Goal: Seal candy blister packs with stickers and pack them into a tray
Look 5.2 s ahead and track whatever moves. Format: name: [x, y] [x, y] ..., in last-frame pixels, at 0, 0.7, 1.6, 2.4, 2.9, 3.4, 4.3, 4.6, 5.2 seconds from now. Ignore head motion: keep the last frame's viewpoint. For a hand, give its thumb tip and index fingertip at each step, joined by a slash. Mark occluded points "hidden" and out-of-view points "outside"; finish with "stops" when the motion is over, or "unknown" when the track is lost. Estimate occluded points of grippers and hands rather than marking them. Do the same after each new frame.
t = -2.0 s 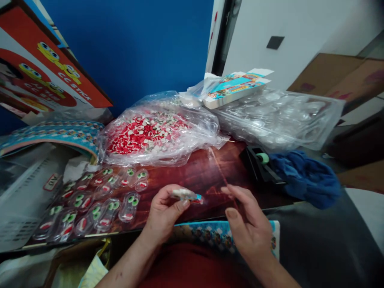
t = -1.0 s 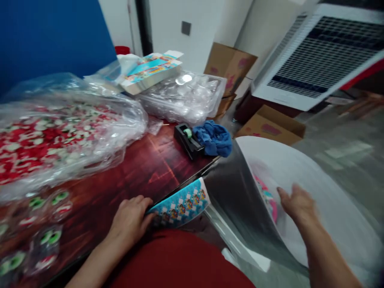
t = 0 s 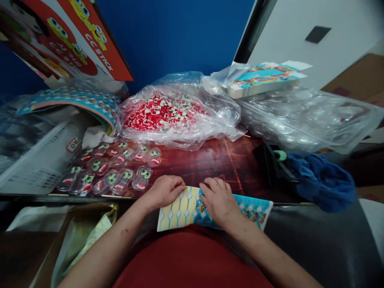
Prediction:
blue and yellow sticker sheet: [213, 210] [214, 211] [210, 216] [222, 208] stops
clear candy blister pack: [155, 157] [155, 157] [155, 157] hidden hidden [182, 183] [198, 170] stops
blue cartoon sticker strip: hidden hidden [268, 201] [243, 185] [242, 188] [237, 194] [231, 172] [209, 183] [197, 168]
left hand: [184, 186]/[183, 191] [185, 185]/[184, 188] [176, 202]/[174, 199] [202, 166]/[196, 159] [192, 180]/[184, 165] [193, 195]/[188, 167] [190, 168]/[185, 160] [198, 177]/[198, 173] [189, 164]/[189, 170]
right hand: [205, 193]/[201, 185] [201, 193]/[198, 185] [262, 199]/[261, 185] [246, 191]/[243, 186] [245, 191]/[242, 187] [246, 191]/[242, 189] [242, 184]/[242, 183] [231, 190]/[231, 195] [208, 167]/[209, 173]

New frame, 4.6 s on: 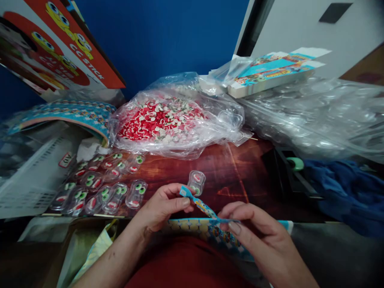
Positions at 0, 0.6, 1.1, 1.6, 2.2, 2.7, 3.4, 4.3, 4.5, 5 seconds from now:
clear candy blister pack: [196, 182] [196, 182] [196, 182] [196, 182] [197, 183] [196, 186] [192, 192] [190, 180] [194, 182] [208, 182]
blue cartoon sticker strip: [204, 208] [195, 181] [196, 182] [196, 182] [198, 183] [199, 185] [193, 192] [186, 180] [189, 183] [206, 182]
left hand: [190, 201]/[193, 192] [185, 177]/[186, 183] [187, 179]/[186, 183] [189, 177]/[186, 181] [194, 180]/[184, 180] [193, 183]/[185, 171] [199, 189]/[195, 187] [194, 180]/[189, 178] [196, 183]/[193, 179] [194, 176]/[195, 176]
right hand: [231, 221]/[231, 226] [206, 180]/[209, 187] [206, 182]/[208, 189] [207, 187]/[208, 193] [209, 185]/[213, 181] [197, 177]/[204, 177] [198, 186]/[200, 165] [200, 191]/[195, 193] [199, 187]/[193, 187] [214, 184]/[207, 188]

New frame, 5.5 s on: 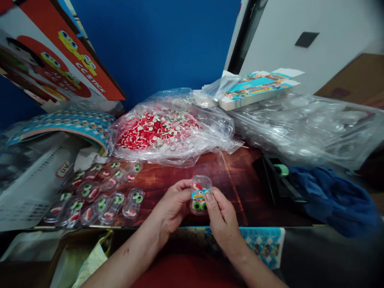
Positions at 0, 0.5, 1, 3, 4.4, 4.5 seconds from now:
blue and yellow sticker sheet: [240, 243] [240, 243] [215, 238] [216, 217] stops
clear candy blister pack: [200, 194] [231, 208] hidden hidden hidden hidden
clear candy blister pack: [133, 203] [133, 203] [133, 203] [154, 191] [166, 187] [166, 187]
blue cartoon sticker strip: [200, 194] [233, 212] hidden hidden hidden hidden
left hand: [202, 189]/[200, 186] [234, 218]/[228, 202] [205, 233]/[202, 222] [155, 205]/[157, 197] [157, 188]/[164, 184] [157, 188]/[165, 184]
right hand: [208, 193]/[206, 204] [244, 222]/[230, 213] outside unknown

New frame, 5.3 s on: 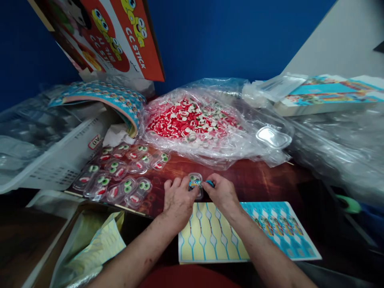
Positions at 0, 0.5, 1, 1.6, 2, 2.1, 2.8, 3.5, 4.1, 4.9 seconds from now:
blue and yellow sticker sheet: [245, 232] [245, 232] [245, 232] [245, 232] [245, 232] [245, 232] [245, 232] [235, 225] [229, 226] [239, 232]
clear candy blister pack: [196, 186] [198, 188] [211, 197] [215, 198] [229, 204] [233, 206] [237, 213] outside hidden hidden
blue cartoon sticker strip: [196, 184] [200, 187] [208, 194] [211, 197] [220, 200] [223, 200] [231, 211] hidden hidden hidden
left hand: [194, 192]/[198, 188] [194, 195]/[199, 193] [219, 196]/[207, 194] [218, 199]/[207, 195] [227, 205]/[221, 202] [232, 207]/[225, 207] [243, 209]/[237, 204] [278, 251]/[261, 222] [221, 225]/[213, 204] [217, 209]/[216, 210]
right hand: [205, 182]/[207, 180] [198, 179]/[202, 177] [215, 187]/[217, 176] [240, 200]/[237, 178] [230, 207]/[219, 207] [234, 206]/[222, 204] [243, 209]/[232, 216] outside [383, 280]/[342, 262] [244, 211]/[236, 199]

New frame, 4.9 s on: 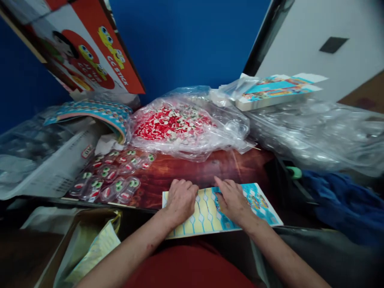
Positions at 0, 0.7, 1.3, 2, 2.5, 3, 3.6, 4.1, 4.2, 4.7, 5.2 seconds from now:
blue and yellow sticker sheet: [217, 210] [217, 209] [227, 198] stops
clear candy blister pack: [129, 190] [129, 190] [129, 190] [129, 187] [161, 177] [158, 177] [158, 177] [158, 177] [158, 177] [160, 176] [161, 181]
blue cartoon sticker strip: hidden hidden hidden [184, 201] [195, 184] [162, 187] [164, 179] [168, 179] stops
left hand: [196, 192]/[197, 194] [195, 188]/[196, 190] [204, 180]/[204, 182] [123, 207]/[131, 197] [167, 191]/[170, 185] [153, 190]/[153, 184] [157, 179]/[157, 177] [159, 180]/[163, 179] [161, 180]/[162, 179] [164, 182]/[165, 175] [165, 190]/[171, 184]
right hand: [219, 191]/[213, 183] [218, 190]/[211, 192] unknown

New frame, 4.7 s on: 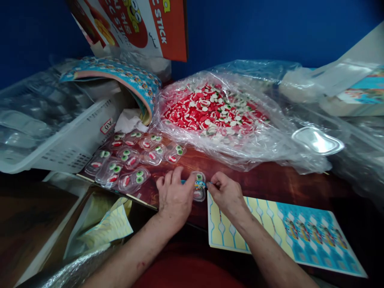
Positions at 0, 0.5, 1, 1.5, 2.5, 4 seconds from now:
blue and yellow sticker sheet: [278, 233] [278, 233] [278, 233] [278, 233] [278, 233] [289, 239]
clear candy blister pack: [198, 186] [198, 192] [223, 227] [256, 246] [297, 269] hidden
blue cartoon sticker strip: [199, 185] [195, 186] [208, 201] [221, 210] [244, 224] hidden
left hand: [193, 187]/[195, 178] [193, 198]/[200, 191] [218, 206]/[209, 202] [229, 209]/[219, 204] [257, 217]/[247, 208] [249, 220]/[246, 199]
right hand: [209, 182]/[213, 188] [199, 177]/[201, 179] [220, 195]/[221, 179] [260, 209]/[256, 191] [255, 221]/[241, 215] unknown

